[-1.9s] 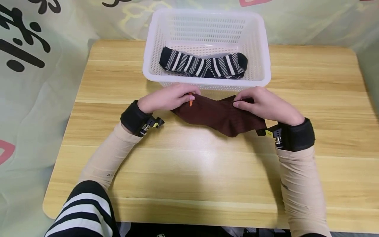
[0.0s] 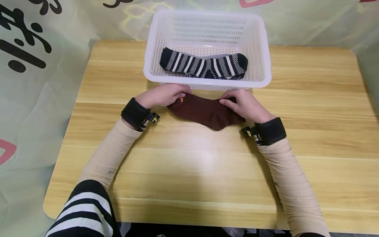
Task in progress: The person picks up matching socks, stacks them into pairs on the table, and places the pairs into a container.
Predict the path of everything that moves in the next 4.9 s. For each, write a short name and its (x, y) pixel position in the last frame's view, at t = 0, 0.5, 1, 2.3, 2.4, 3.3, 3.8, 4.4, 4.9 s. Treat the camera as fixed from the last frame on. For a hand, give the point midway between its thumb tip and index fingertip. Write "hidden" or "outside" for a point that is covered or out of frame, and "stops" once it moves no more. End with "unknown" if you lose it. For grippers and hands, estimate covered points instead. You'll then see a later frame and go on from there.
left hand: (190, 95) (192, 96) (197, 98) (193, 115) stops
right hand: (224, 101) (225, 103) (225, 103) (235, 104) (236, 104) (236, 100) (233, 100) (215, 115) (221, 116)

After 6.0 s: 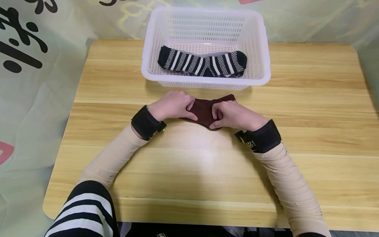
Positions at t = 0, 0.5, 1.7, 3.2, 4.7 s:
left hand: (194, 115) (193, 114) (199, 111) (184, 115) (192, 100)
right hand: (217, 123) (213, 125) (208, 114) (222, 119) (228, 101)

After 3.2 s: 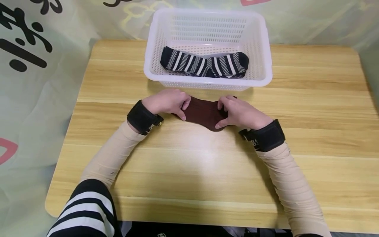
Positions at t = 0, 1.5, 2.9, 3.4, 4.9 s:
left hand: (186, 115) (194, 100) (190, 106) (184, 110) unknown
right hand: (223, 119) (229, 101) (234, 108) (239, 110) unknown

